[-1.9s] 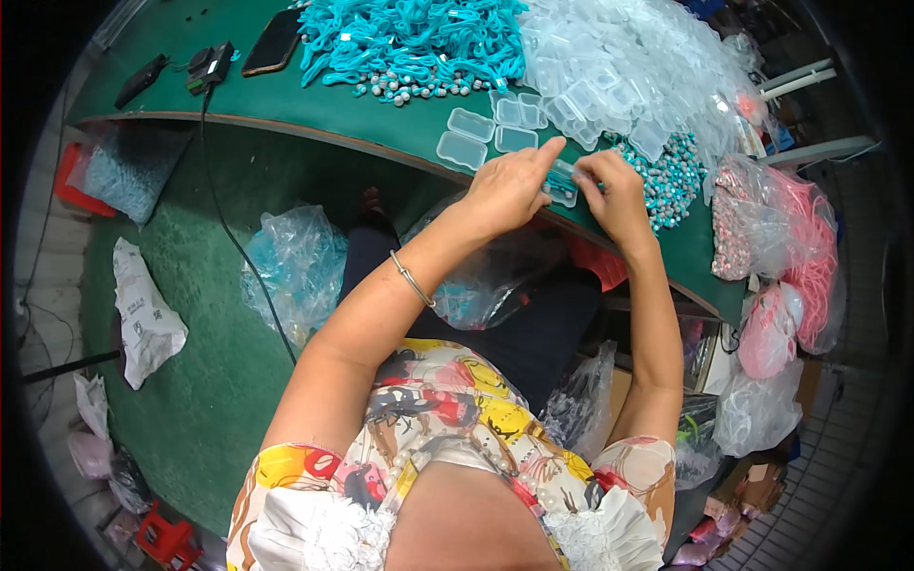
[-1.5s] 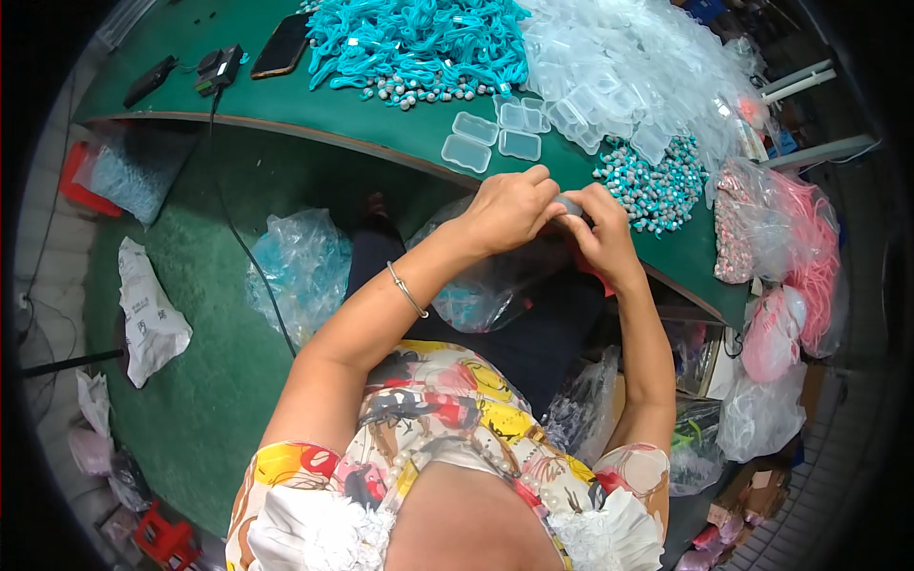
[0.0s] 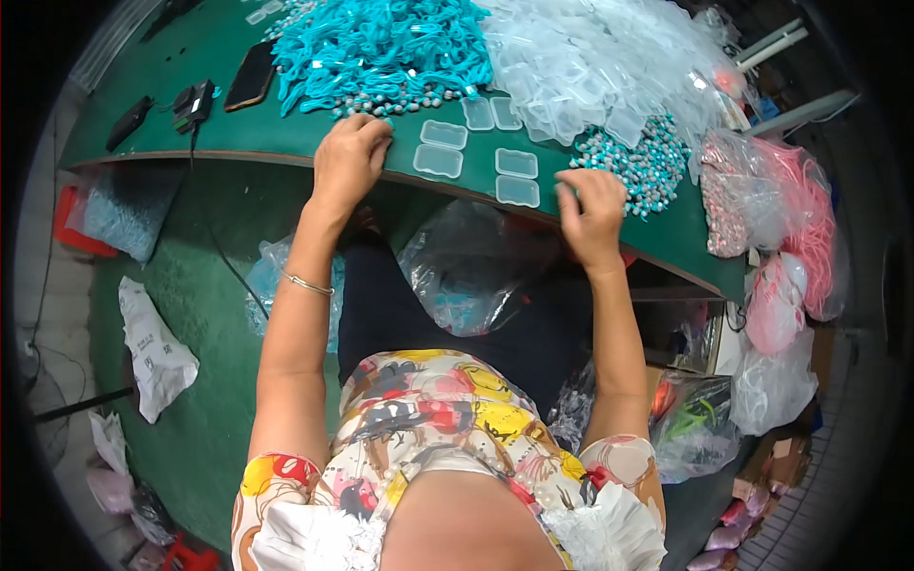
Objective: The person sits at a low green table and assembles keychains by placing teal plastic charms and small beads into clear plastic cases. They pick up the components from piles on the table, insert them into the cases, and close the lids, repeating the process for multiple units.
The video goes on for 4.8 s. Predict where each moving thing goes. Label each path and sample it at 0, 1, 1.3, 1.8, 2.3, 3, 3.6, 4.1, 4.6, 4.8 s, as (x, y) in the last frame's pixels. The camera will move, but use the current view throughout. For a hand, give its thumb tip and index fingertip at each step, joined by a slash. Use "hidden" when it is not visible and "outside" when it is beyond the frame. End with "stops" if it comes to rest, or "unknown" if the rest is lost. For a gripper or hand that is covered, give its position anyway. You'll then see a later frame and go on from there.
left hand: (383, 136)/(385, 130) (506, 188)/(511, 178) (523, 183)/(523, 171) (520, 181)/(525, 183) (521, 187)/(527, 190) (508, 206)/(509, 183) (520, 204)/(513, 185) (517, 205)/(512, 180) (519, 203)/(513, 168) (518, 202)/(513, 166)
right hand: (558, 188)/(564, 177) (554, 186)/(556, 176) (539, 193)/(543, 181) (526, 200)/(531, 195) (528, 204)/(532, 190) (530, 194)/(534, 184) (547, 167)/(541, 160) (459, 82)/(453, 77) (545, 182)/(543, 173) (541, 184)/(536, 175)

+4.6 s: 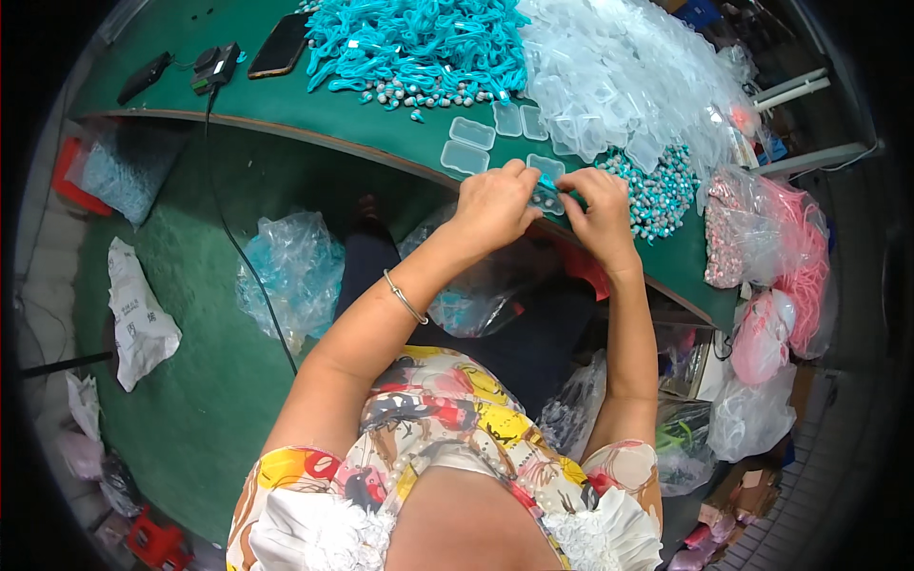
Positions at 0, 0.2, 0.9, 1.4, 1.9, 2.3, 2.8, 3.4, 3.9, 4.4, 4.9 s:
clear plastic hinged case: (546, 184) (546, 185) (551, 189) (556, 203) (528, 239) (525, 244) hidden hidden hidden hidden hidden
clear plastic hinged case: (468, 146) (468, 146) (468, 146) (468, 146) (468, 146) (468, 146) (498, 162) (519, 173) (519, 173) (522, 170) (522, 178)
teal and grey bead: hidden hidden hidden hidden hidden hidden hidden hidden (464, 148) (489, 167) (513, 187)
teal and grey bead: hidden hidden hidden hidden hidden hidden hidden hidden (570, 198) (548, 196) (525, 193)
left hand: (534, 212)/(534, 177) (534, 211)/(534, 176) (535, 210)/(539, 166) (542, 205)/(537, 188) (523, 252)/(511, 225) (518, 252)/(510, 233) (499, 277)/(495, 267) (428, 122)/(424, 116) (458, 147)/(462, 135) (506, 183)/(504, 168) (506, 198)/(511, 163)
right hand: (563, 195)/(563, 186) (558, 197)/(555, 187) (567, 173)/(568, 160) (554, 209)/(559, 192) (534, 240)/(539, 222) (527, 256)/(535, 234) (500, 193)/(504, 174) (622, 200)/(622, 194) (573, 207)/(577, 202) (528, 195)/(525, 191) (511, 109)/(516, 98)

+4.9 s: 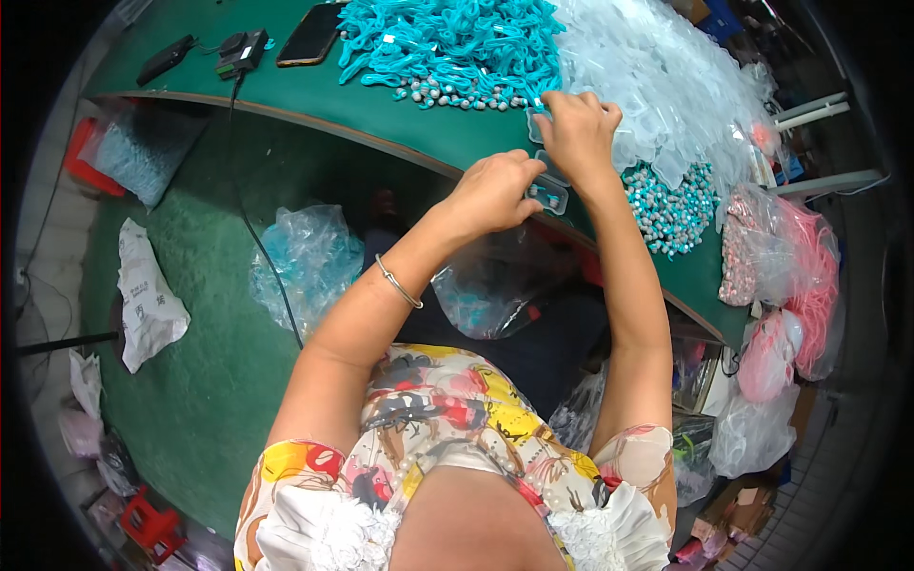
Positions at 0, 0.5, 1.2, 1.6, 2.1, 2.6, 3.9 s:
clear plastic hinged case: (540, 126) (540, 126) (540, 126) (540, 126) (540, 126) (540, 126) (540, 158)
teal cord bundle: (541, 101) (562, 123) (545, 189) (547, 189) (547, 193) (549, 198) hidden
left hand: (534, 205)/(540, 170) (535, 209)/(540, 171) (533, 209)/(537, 170) (533, 209)/(544, 154) (535, 203)/(553, 147) (536, 204)/(543, 180) (495, 109)/(493, 104)
right hand: (542, 115)/(548, 105) (572, 145)/(576, 131) (572, 185)/(569, 171) (565, 174)/(571, 159) (561, 206)/(568, 188) (553, 210)/(561, 193) (537, 160)/(542, 145)

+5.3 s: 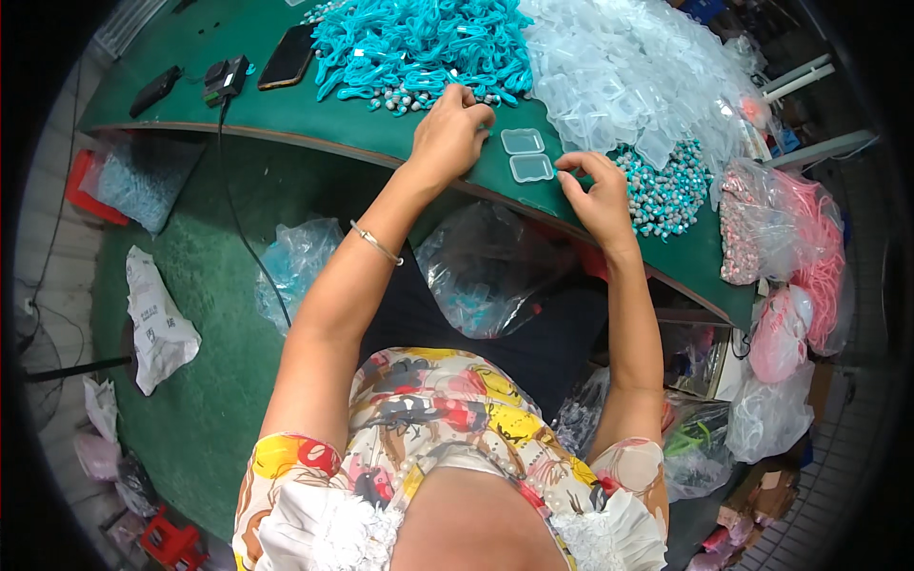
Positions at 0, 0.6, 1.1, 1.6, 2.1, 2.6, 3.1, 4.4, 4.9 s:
clear plastic hinged case: (527, 154) (529, 156) (516, 163) (517, 162) (520, 163) (531, 174) (544, 221) hidden hidden
teal cord bundle: hidden hidden (505, 92) (516, 167) (519, 171) (532, 195) (546, 220) hidden hidden
left hand: (485, 127)/(491, 116) (530, 176)/(525, 148) (508, 192)/(509, 157) (508, 191)/(508, 156) (506, 193)/(509, 154) (519, 182)/(518, 160) (536, 222)/(525, 217) (493, 143)/(497, 133) (518, 184)/(518, 173)
right hand: (558, 175)/(560, 168) (548, 158)/(543, 149) (520, 101)/(519, 94) (535, 171)/(533, 162) (532, 152)/(530, 136) (533, 186)/(536, 163) (579, 140)/(607, 115) (610, 179)/(608, 170) (536, 183)/(534, 174)

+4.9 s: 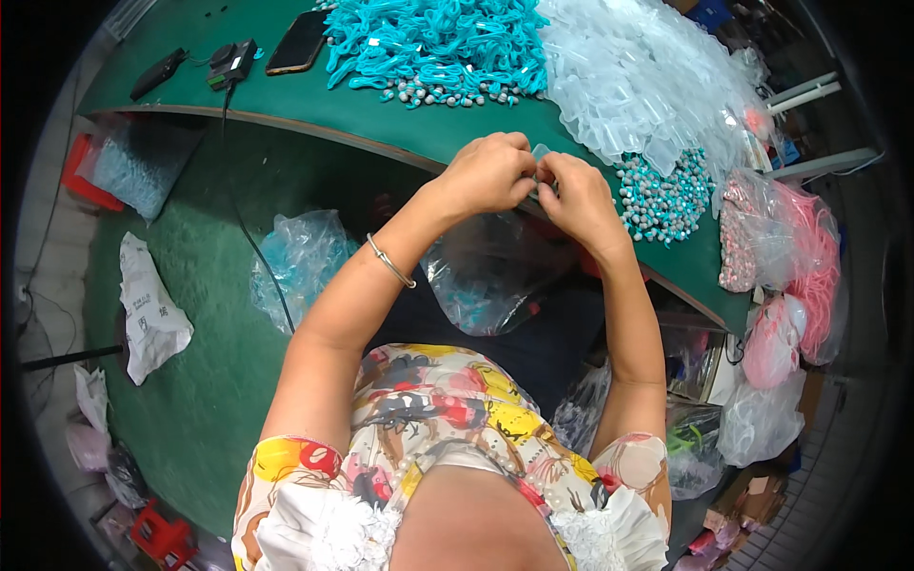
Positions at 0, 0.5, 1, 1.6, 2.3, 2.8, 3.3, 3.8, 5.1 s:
clear plastic hinged case: (538, 164) (521, 181) (532, 157) (527, 155) (538, 180) (544, 191) hidden hidden hidden
teal cord bundle: hidden hidden (542, 141) (529, 164) (537, 182) hidden hidden hidden hidden
teal and grey bead: (516, 151) (526, 162) (536, 173) hidden hidden hidden hidden hidden hidden
left hand: (526, 183)/(527, 173) (512, 194)/(514, 168) (522, 192)/(519, 157) (522, 184)/(518, 155) (518, 184)/(534, 150) (533, 186)/(529, 177) (549, 246)/(543, 234) (507, 100)/(507, 100) (535, 198)/(539, 175)
right hand: (544, 184)/(543, 174) (452, 82)/(446, 73) (554, 154)/(555, 141) (551, 162)/(543, 154) (548, 199)/(553, 167) (546, 199)/(548, 183) (617, 138)/(625, 131) (594, 177)/(596, 168) (565, 177)/(571, 174)

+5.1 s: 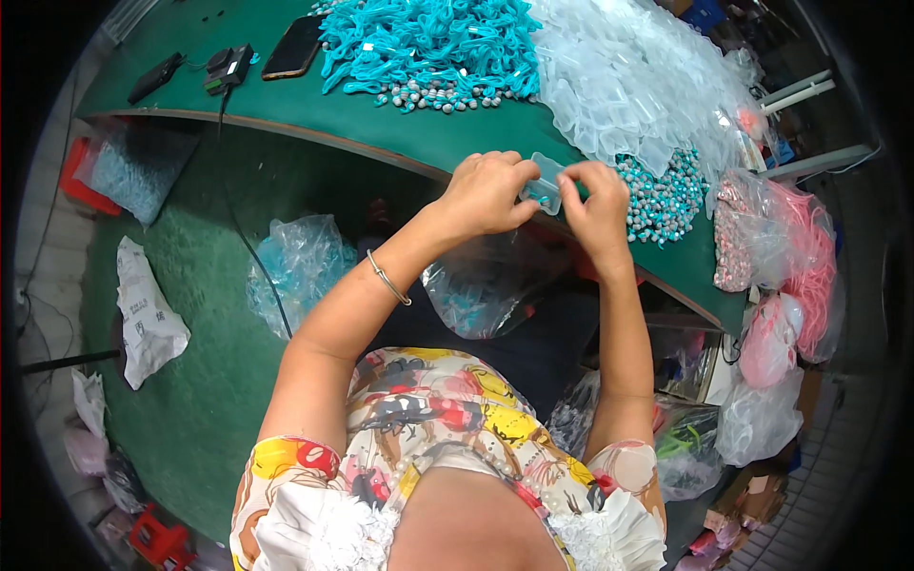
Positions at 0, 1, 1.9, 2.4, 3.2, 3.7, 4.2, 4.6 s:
clear plastic hinged case: (544, 183) (536, 182) (539, 183) (542, 191) (549, 246) (542, 222) (546, 227) (542, 202)
teal cord bundle: hidden (525, 96) (535, 194) (542, 191) (549, 245) (542, 219) (546, 227) (545, 202)
left hand: (529, 201)/(533, 178) (522, 207)/(526, 175) (524, 209)/(527, 171) (533, 198)/(528, 178) (543, 262)/(536, 239) (536, 233)/(531, 209) (539, 237)/(532, 220) (529, 210)/(530, 188)
right hand: (559, 179)/(564, 177) (528, 106)/(527, 100) (554, 176)/(560, 158) (546, 201)/(550, 182) (584, 165)/(594, 146) (545, 241)/(550, 210) (546, 236)/(554, 212) (543, 217)/(565, 182)

